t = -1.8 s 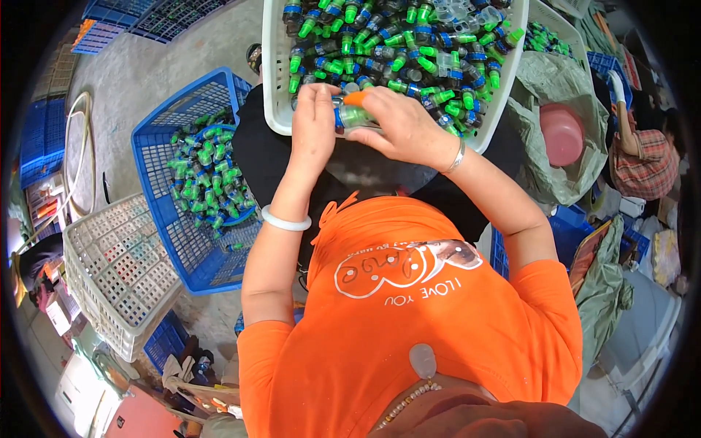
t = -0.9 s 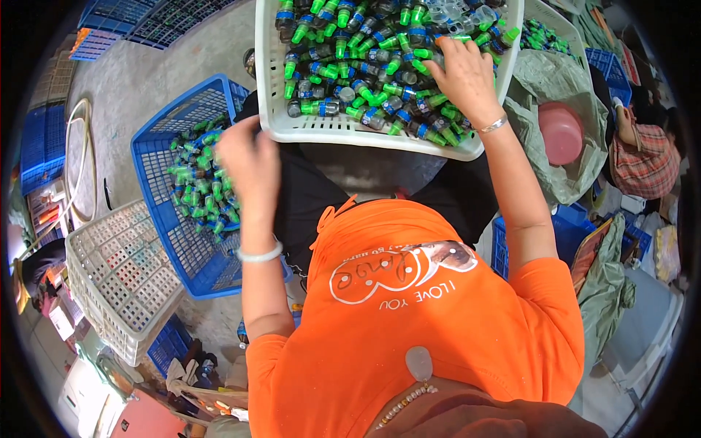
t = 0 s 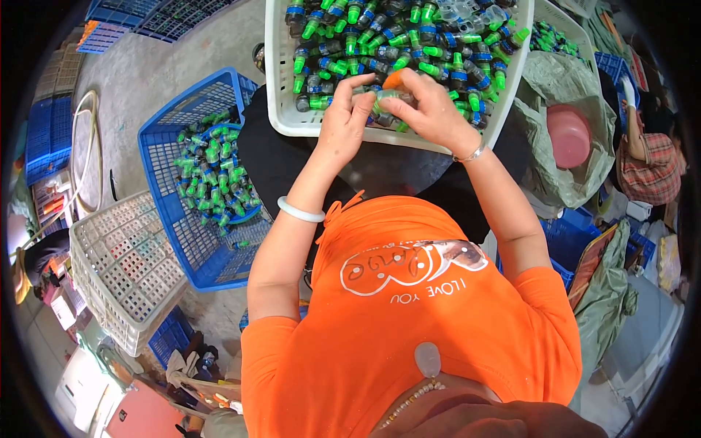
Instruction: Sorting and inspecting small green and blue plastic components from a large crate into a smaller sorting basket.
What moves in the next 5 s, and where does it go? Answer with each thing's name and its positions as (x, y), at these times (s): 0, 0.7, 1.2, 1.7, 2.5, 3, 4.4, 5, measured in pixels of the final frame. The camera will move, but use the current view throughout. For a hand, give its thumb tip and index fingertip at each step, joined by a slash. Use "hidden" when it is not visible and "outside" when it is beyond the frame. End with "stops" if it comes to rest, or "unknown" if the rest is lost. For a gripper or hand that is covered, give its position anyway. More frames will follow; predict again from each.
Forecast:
small bottle with green tip and blue band: (369, 100) (350, 137) (220, 153) hidden hidden hidden hidden hidden
small bottle with green tip and blue band: hidden hidden (387, 118) (383, 111) (377, 100) (392, 141) hidden hidden
clear plastic cap: (392, 101) (362, 135) (227, 148) hidden hidden hidden hidden hidden
clear plastic cap: hidden hidden hidden (474, 31) (389, 94) (410, 139) hidden hidden
left hand: (368, 92)/(373, 83) (335, 110)/(334, 92) (230, 158)/(214, 150) (375, 116)/(381, 98) (355, 98)/(367, 95) (387, 155)/(381, 130) (320, 124)/(316, 108) (349, 97)/(342, 87)
right hand: (389, 97)/(395, 86) (349, 142)/(356, 119) (424, 53)/(430, 29) (464, 40)/(476, 23) (399, 93)/(387, 78) (400, 154)/(395, 128) (463, 31)/(476, 14) (418, 97)/(408, 71)

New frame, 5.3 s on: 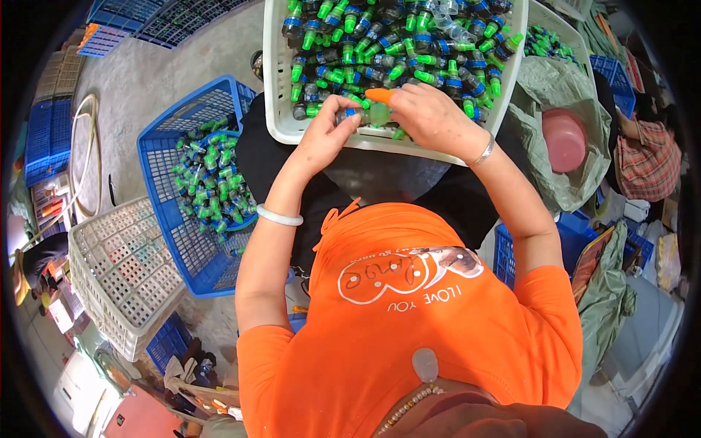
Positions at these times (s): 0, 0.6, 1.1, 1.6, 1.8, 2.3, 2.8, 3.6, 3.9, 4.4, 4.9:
small bottle with green tip and blue band: (359, 114) (379, 126) (265, 153) hidden hidden hidden hidden hidden hidden hidden hidden
small bottle with green tip and blue band: hidden hidden hidden hidden hidden (353, 92) (384, 123) (367, 162) (332, 164) hidden hidden
clear plastic cap: (379, 113) (393, 125) (272, 144) hidden hidden hidden hidden hidden hidden hidden hidden
clear plastic cap: hidden hidden hidden (466, 44) (468, 89) (410, 92) (395, 124) (377, 160) (341, 162) hidden hidden
left hand: (362, 119)/(358, 109) (371, 136)/(371, 120) (280, 162)/(265, 150) (348, 80)/(335, 69) (351, 62)/(334, 56) (344, 82)/(353, 82) (381, 111)/(372, 91) (358, 145)/(357, 121) (311, 157)/(303, 135) (307, 93)/(305, 75) (336, 38)/(332, 17)
right hand: (395, 118)/(380, 97) (392, 133)/(390, 111) (423, 78)/(428, 55) (473, 52)/(477, 38) (483, 86)/(473, 79) (430, 86)/(417, 82) (393, 121)/(392, 117) (373, 172)/(380, 152) (366, 166)/(365, 138) (424, 0)/outside (452, 84)/(446, 59)

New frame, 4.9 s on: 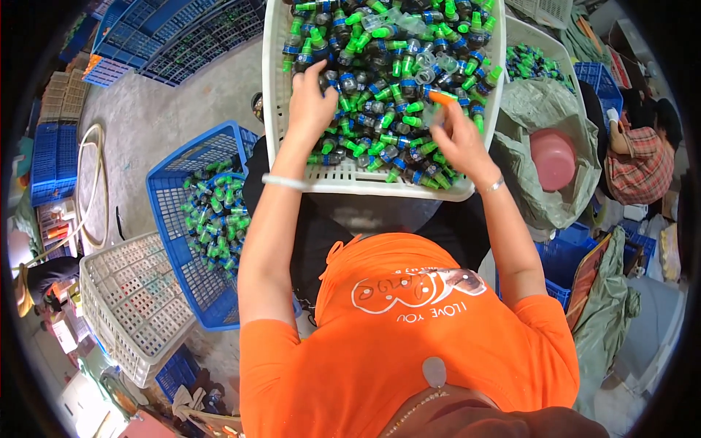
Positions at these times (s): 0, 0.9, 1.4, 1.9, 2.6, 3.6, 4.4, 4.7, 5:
small bottle with green tip and blue band: (328, 81) (365, 179) (366, 201) hidden hidden hidden hidden hidden hidden
small bottle with green tip and blue band: hidden hidden hidden hidden (309, 114) (352, 175) (349, 209) (213, 206) hidden
clear plastic cap: (434, 114) (379, 175) (376, 198) hidden hidden hidden hidden hidden hidden
clear plastic cap: hidden hidden hidden (425, 74) (404, 116) hidden (357, 207) hidden hidden
left hand: (327, 87)/(323, 66) (363, 189)/(356, 171) (366, 218)/(357, 190) (231, 212)/(217, 204) (317, 111)/(308, 104) (355, 170)/(349, 148) (329, 196)/(325, 177) (234, 203)/(224, 195) (335, 128)/(323, 117)
right hand: (436, 125)/(429, 101) (382, 183)/(376, 164) (372, 213)/(378, 194) (425, 82)/(425, 66) (409, 119)/(407, 106) (358, 180)/(366, 180) (355, 227)/(350, 200) (425, 80)/(429, 54) (424, 66)/(428, 46)

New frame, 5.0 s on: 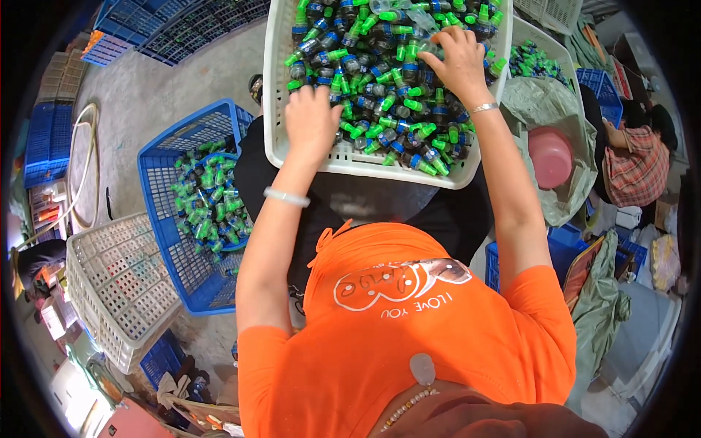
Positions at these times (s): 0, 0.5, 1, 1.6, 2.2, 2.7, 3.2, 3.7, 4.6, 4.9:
small bottle with green tip and blue band: hidden (360, 105) (380, 137) (230, 172) hidden hidden hidden hidden hidden hidden
small bottle with green tip and blue band: hidden hidden hidden hidden (344, 62) (370, 128) (377, 152) (367, 163) hidden hidden
clear plastic cap: hidden (402, 101) (391, 133) (236, 163) hidden hidden hidden hidden hidden hidden
clear plastic cap: hidden hidden hidden hidden (438, 104) (389, 122) (393, 150) (382, 161) hidden hidden
left hand: (335, 109)/(324, 97) (353, 118)/(351, 105) (373, 153)/(370, 122) (251, 177)/(241, 162) (349, 79)/(350, 60) (367, 134)/(368, 119) (376, 164)/(371, 136) (368, 179)/(358, 154) (328, 86)/(331, 67) (342, 109)/(337, 93)
right hand: (429, 54)/(435, 35) (399, 111)/(405, 92) (380, 141)/(376, 131) (424, 88)/(421, 67) (439, 107)/(443, 86) (396, 128)/(394, 106) (395, 162)/(392, 138) (371, 178)/(379, 179) (422, 60)/(424, 43) (409, 102)/(407, 78)

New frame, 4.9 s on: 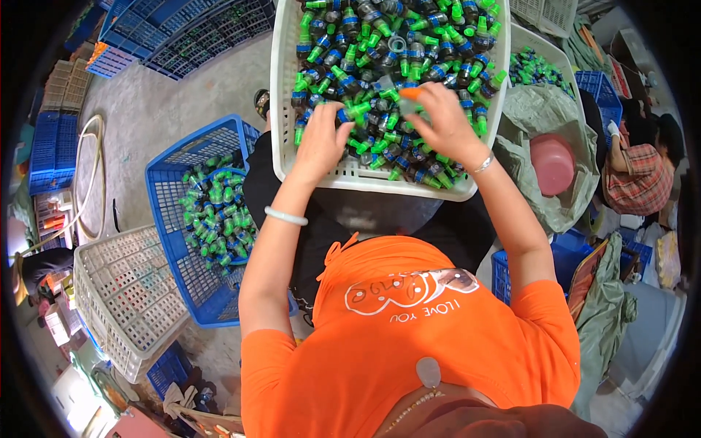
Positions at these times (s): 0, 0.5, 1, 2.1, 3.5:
small bottle with green tip and blue band: (348, 114) (378, 170) (365, 184) hidden hidden
clear plastic cap: (410, 106) (389, 167) (375, 174) hidden hidden
left hand: (346, 126)/(341, 110) (381, 185)/(372, 158) (373, 202)/(361, 174) (322, 162)/(323, 144) (364, 191)/(358, 173)
right hand: (411, 118)/(408, 94) (386, 167)/(392, 169) (370, 174)/(381, 188) (423, 120)/(431, 107) (372, 171)/(374, 171)

